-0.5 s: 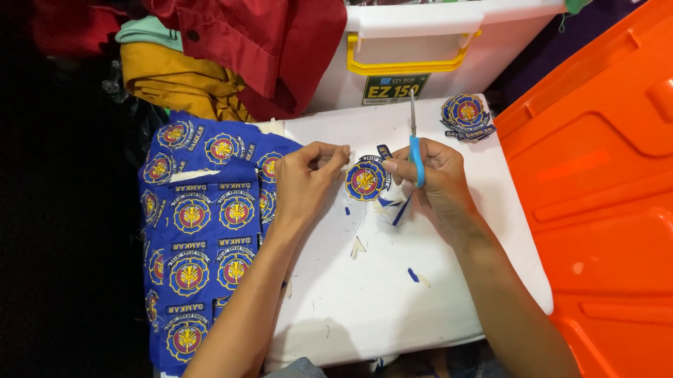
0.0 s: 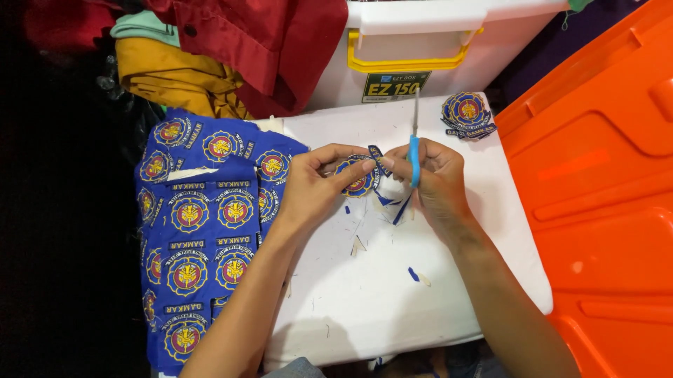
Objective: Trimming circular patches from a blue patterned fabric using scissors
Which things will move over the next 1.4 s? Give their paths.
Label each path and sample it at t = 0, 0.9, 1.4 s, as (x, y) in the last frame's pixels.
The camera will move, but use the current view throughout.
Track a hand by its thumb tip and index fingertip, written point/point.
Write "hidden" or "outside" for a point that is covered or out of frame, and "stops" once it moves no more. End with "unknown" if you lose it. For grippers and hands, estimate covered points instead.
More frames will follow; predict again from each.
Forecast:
left hand: (375, 168)/(369, 152) (378, 164)/(375, 149) (363, 150)/(364, 152)

